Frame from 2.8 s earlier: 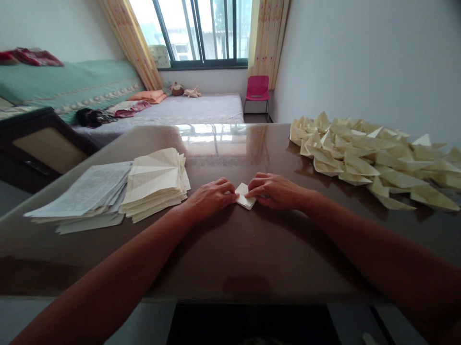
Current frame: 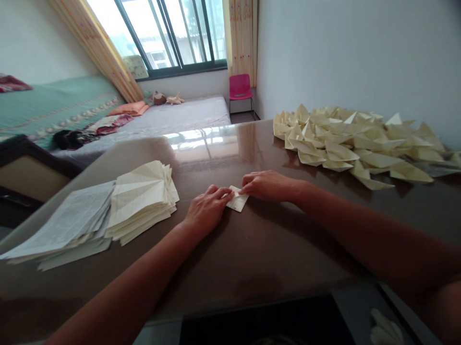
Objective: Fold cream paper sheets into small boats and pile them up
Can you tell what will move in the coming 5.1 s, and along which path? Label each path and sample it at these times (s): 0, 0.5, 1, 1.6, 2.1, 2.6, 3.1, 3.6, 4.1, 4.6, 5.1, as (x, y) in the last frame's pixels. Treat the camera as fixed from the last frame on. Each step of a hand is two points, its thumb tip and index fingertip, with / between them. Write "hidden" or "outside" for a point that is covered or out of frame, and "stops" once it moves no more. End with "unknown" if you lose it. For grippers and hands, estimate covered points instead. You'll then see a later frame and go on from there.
cream paper boat: (237, 199) (235, 199) (238, 203) (235, 201) (234, 186) (238, 197) (236, 194) stops
left hand: (226, 202)/(236, 195) (222, 205)/(232, 200) (230, 206)/(230, 208) (228, 201)/(230, 182) (226, 194)/(223, 191) (228, 205)/(232, 206) (227, 196)/(230, 191) (227, 198)/(236, 190) (225, 207)/(235, 198) (222, 209)/(230, 201) (226, 204)/(229, 204)
right hand: (248, 195)/(242, 197) (245, 198)/(244, 198) (242, 200)/(243, 195) (235, 196)/(234, 190) (233, 193)/(235, 189) (247, 202)/(238, 199) (243, 191)/(245, 194) (241, 190)/(243, 189) (242, 199)/(238, 196) (252, 206)/(253, 207) (239, 196)/(237, 189)

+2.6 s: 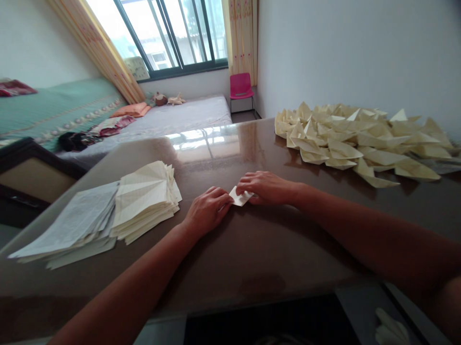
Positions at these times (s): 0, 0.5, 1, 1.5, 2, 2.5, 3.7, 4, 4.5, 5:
cream paper boat: (240, 196) (238, 193) (239, 194) (237, 193) (239, 193) (237, 193) (236, 195) (234, 191) (231, 189) (234, 196)
left hand: (231, 205)/(234, 205) (229, 195)/(232, 190) (229, 197)/(238, 189) (227, 206)/(237, 197) (224, 208)/(232, 200) (228, 203)/(231, 203) (231, 203)/(228, 201) (229, 204)/(229, 192) (226, 193)/(227, 182) (231, 197)/(234, 189)
right hand: (249, 201)/(240, 198) (245, 190)/(247, 193) (243, 189)/(245, 188) (244, 198)/(240, 195) (255, 205)/(255, 206) (241, 195)/(239, 188) (242, 205)/(238, 195) (241, 193)/(241, 193) (237, 190)/(227, 183) (232, 201)/(220, 188)

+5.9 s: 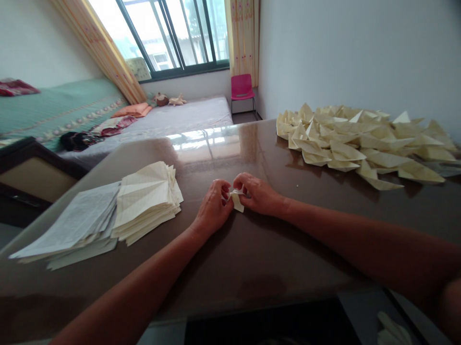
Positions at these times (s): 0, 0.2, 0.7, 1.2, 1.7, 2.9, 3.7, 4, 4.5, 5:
cream paper boat: (237, 200) (239, 202) (240, 202) (240, 200) (237, 205) (236, 197) (232, 181) (228, 188) (229, 189) (235, 188)
left hand: (232, 199)/(230, 189) (233, 201)/(231, 199) (232, 210)/(240, 208) (229, 220)/(244, 215) (235, 204)/(230, 196) (229, 196)/(231, 195) (219, 184)/(215, 186) (232, 199)/(223, 179) (231, 193)/(228, 190) (231, 192)/(230, 195)
right hand: (241, 198)/(235, 190) (243, 200)/(238, 196) (251, 203)/(244, 203) (241, 206)/(239, 194) (240, 207)/(232, 193) (236, 195)/(236, 195) (244, 168)/(249, 171) (240, 180)/(243, 180) (237, 181)/(240, 182) (235, 195)/(239, 190)

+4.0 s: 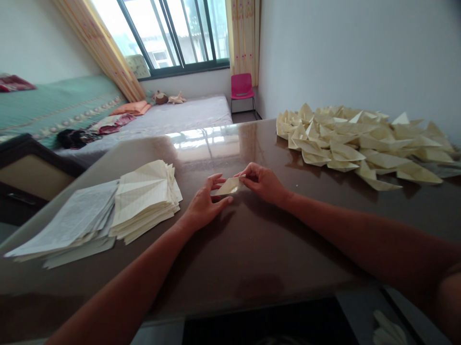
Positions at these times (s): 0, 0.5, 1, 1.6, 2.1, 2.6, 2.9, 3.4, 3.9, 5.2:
cream paper boat: (228, 187) (229, 188) (235, 187) (237, 190) (238, 194) (234, 195) (233, 192) (232, 194) (231, 180) (295, 113)
left hand: (232, 198)/(223, 178) (230, 192)/(228, 189) (231, 191)/(230, 194) (236, 199)/(233, 207) (235, 197)/(228, 214) (231, 200)/(229, 203) (219, 201)/(222, 189) (223, 202)/(227, 203) (217, 191)/(219, 174) (220, 195)/(228, 192)
right hand: (240, 179)/(243, 179) (237, 180)/(240, 181) (235, 194)/(239, 189) (233, 195)/(243, 194) (233, 194)/(237, 194) (237, 190)/(241, 193) (245, 198)/(240, 183) (238, 197)/(239, 193) (243, 179)/(241, 179) (293, 108)/(295, 110)

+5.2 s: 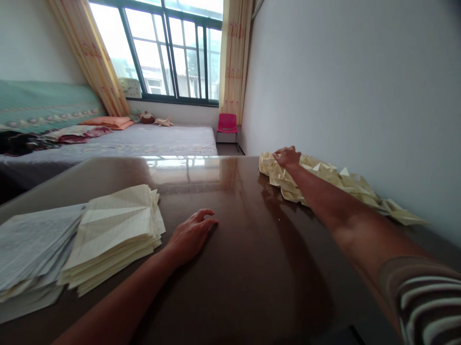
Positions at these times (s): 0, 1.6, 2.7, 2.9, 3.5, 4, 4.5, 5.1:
creased cream paper sheet: (114, 221) (122, 219) (219, 216) (218, 213) (218, 221) (217, 222) (214, 219) (214, 218)
left hand: (210, 228)/(218, 225) (119, 231)/(115, 238) unknown
right hand: (274, 154)/(275, 155) (232, 217)/(226, 212) (232, 217)/(243, 220) (228, 212)/(235, 214) (228, 211)/(224, 198) (225, 210)/(224, 211) (226, 211)/(225, 210) (228, 217)/(228, 218)

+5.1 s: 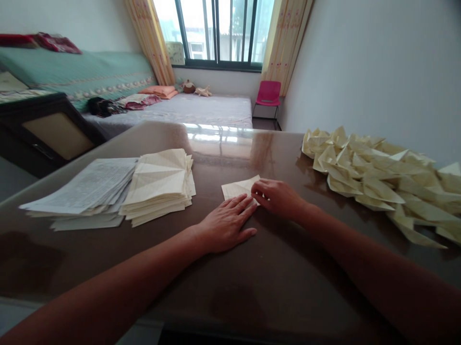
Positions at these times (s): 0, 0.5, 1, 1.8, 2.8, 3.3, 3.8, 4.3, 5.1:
creased cream paper sheet: (241, 191) (243, 192) (245, 193) (246, 200) (247, 198) stops
left hand: (257, 233)/(259, 205) (243, 220)/(244, 209) (241, 211)/(238, 206) (240, 209)/(241, 206) (228, 221)/(242, 219) (227, 220)/(235, 216) (248, 235)/(250, 207) stops
right hand: (256, 193)/(256, 194) (263, 203)/(263, 205) (262, 207)/(256, 200) (256, 214)/(248, 208) (254, 191)/(265, 198) (253, 191)/(259, 195) (252, 192)/(259, 195) (252, 191)/(259, 194) (258, 219)/(251, 211)

